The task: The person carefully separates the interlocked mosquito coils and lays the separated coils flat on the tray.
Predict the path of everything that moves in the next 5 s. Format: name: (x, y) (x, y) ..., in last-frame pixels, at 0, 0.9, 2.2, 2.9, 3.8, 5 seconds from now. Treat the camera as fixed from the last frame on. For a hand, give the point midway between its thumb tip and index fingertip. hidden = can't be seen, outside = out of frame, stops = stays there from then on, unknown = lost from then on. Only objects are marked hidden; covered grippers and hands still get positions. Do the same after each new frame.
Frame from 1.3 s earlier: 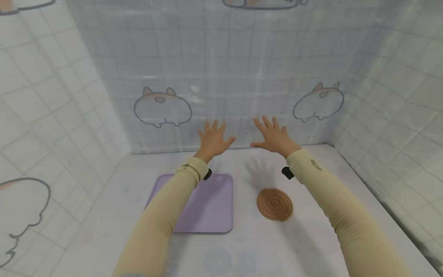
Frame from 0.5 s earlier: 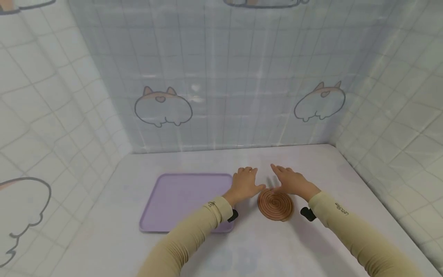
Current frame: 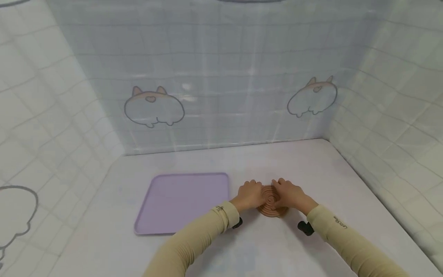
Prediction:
brown spiral mosquito coil: (271, 201) (266, 196) (247, 154) (246, 157) stops
brown spiral mosquito coil: (271, 201) (266, 196) (247, 154) (246, 157) stops
left hand: (259, 196) (251, 184) (223, 159) (221, 158) (222, 155) (229, 158)
right hand: (267, 196) (265, 186) (258, 156) (259, 155) (256, 157) (248, 158)

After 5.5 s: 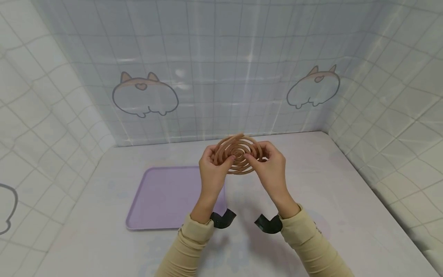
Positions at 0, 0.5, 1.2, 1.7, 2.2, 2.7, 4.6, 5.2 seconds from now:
brown spiral mosquito coil: (239, 153) (240, 154) (240, 155) (237, 154) (238, 156) (240, 156) (235, 166) (239, 166)
brown spiral mosquito coil: (241, 155) (242, 155) (243, 159) (243, 158) (243, 160) (244, 159) (240, 170) (243, 169)
left hand: (224, 153) (224, 148) (226, 152) (225, 150) (223, 151) (222, 152) (230, 165) (227, 145)
right hand: (242, 152) (243, 156) (239, 157) (237, 156) (238, 155) (240, 154) (233, 156) (236, 159)

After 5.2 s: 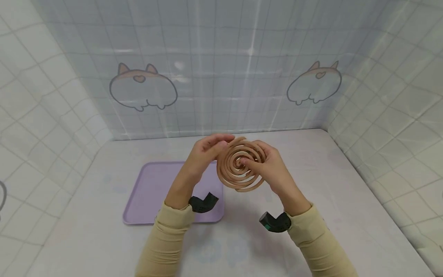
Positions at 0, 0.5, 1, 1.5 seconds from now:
left hand: (226, 141) (224, 143) (222, 140) (228, 156)

